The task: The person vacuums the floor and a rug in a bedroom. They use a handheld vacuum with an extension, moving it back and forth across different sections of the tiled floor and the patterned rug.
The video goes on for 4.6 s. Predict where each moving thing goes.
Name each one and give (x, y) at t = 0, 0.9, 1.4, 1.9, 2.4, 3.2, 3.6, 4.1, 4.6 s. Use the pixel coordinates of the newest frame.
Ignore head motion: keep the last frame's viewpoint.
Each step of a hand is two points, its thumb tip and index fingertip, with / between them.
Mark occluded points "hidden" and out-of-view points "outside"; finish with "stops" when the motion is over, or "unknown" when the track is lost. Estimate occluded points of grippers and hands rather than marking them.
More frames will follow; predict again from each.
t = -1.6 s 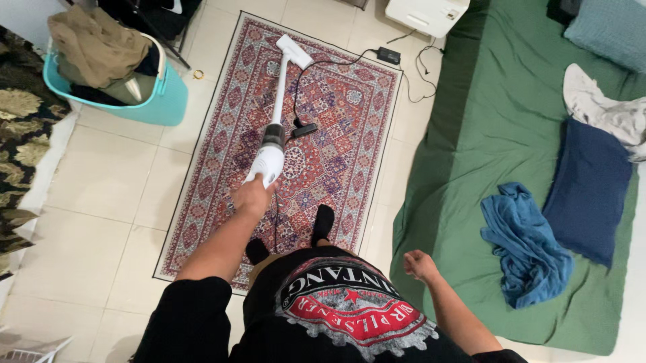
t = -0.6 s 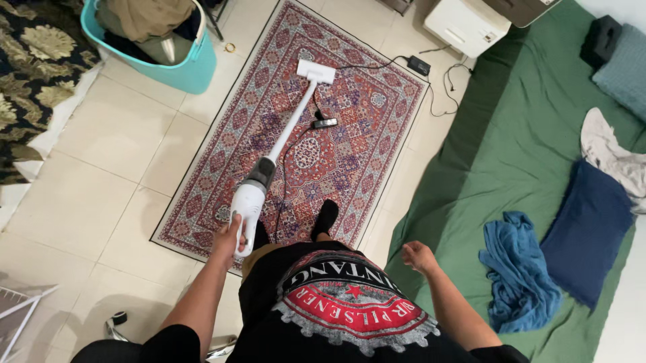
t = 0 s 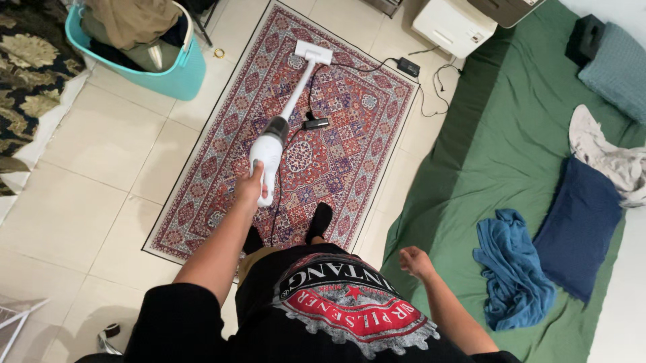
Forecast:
white stick vacuum cleaner: (278, 128) (253, 139) (242, 221) (250, 199) (287, 129) (229, 207) (225, 235) (245, 184) (260, 138)
left hand: (262, 163)/(265, 177) (238, 188)/(227, 190) (228, 291)/(224, 298) (239, 257)/(234, 263) (283, 172)/(267, 171) (213, 274)/(197, 267) (214, 310)/(204, 315) (237, 234)/(232, 243) (257, 177)/(252, 185)
right hand: (397, 246)/(396, 249) (392, 243)/(392, 247) (383, 243)/(384, 245) (378, 241)/(380, 242) (382, 242)/(384, 244) (377, 244)/(378, 245) (374, 252)/(375, 253) (375, 262)/(376, 264) (368, 252)/(369, 252)

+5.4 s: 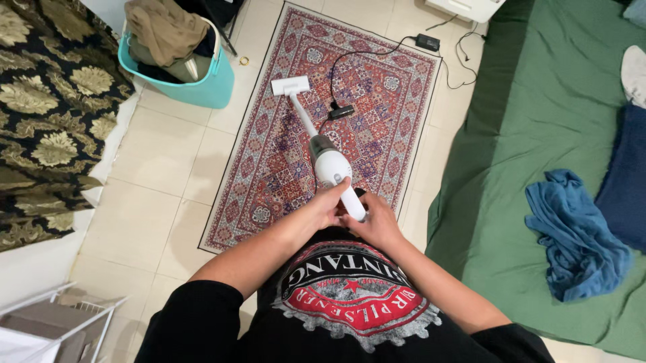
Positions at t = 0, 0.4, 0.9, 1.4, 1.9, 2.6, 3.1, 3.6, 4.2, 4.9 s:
white stick vacuum cleaner: (321, 145) (322, 123) (333, 145) (356, 195) (341, 158) (330, 53) (312, 34) (303, 99) (281, 22) (256, 33)
left hand: (348, 179)/(352, 192) (340, 165)/(343, 170) (325, 185)/(328, 188) (279, 203)/(283, 208) (262, 209)/(269, 213) (214, 178)/(220, 183) (197, 134)/(202, 142) (159, 105)/(159, 113) (147, 125)/(146, 133) (146, 127)/(144, 134)
right hand: (345, 218)/(357, 202) (334, 171)/(343, 164) (364, 203)/(370, 183) (392, 269)/(397, 248) (358, 216)/(362, 214) (338, 104)/(343, 108) (316, 84)/(325, 81) (312, 163)/(326, 147) (287, 72)/(300, 69) (253, 85)/(257, 90)

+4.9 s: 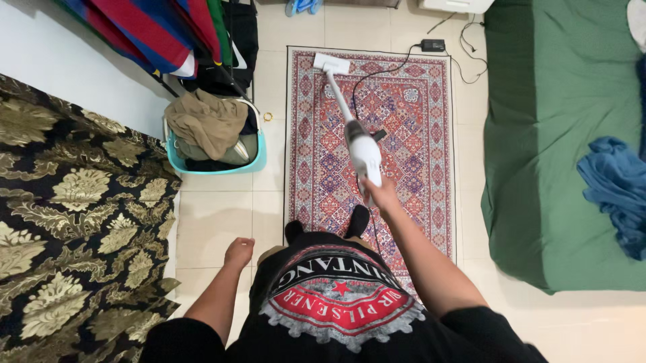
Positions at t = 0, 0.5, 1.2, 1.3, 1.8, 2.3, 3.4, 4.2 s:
white stick vacuum cleaner: (354, 130) (385, 208) (386, 118) (379, 106) (340, 93) (347, 157) (330, 71) (342, 91)
left hand: (255, 236)/(249, 240) (255, 229)/(248, 232) (259, 241)/(253, 246) (259, 242)/(253, 246) (259, 238)/(253, 242) (250, 233)/(245, 236) (338, 131)/(336, 133) (364, 132)/(373, 150)
right hand: (363, 181)/(365, 183) (422, 280)/(418, 267) (429, 160)/(432, 160) (419, 146)/(422, 145) (359, 136)/(363, 139) (370, 214)/(379, 199) (345, 112)/(349, 118) (364, 134)/(367, 135)

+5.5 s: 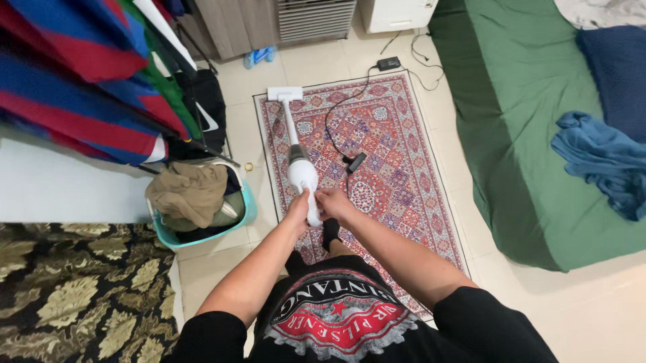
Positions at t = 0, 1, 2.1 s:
white stick vacuum cleaner: (297, 153) (284, 141) (355, 112)
left hand: (306, 189)/(317, 195) (282, 179)/(282, 189) (375, 139)/(384, 151)
right hand: (317, 194)/(311, 197) (405, 258)/(405, 266) (403, 169)/(403, 157)

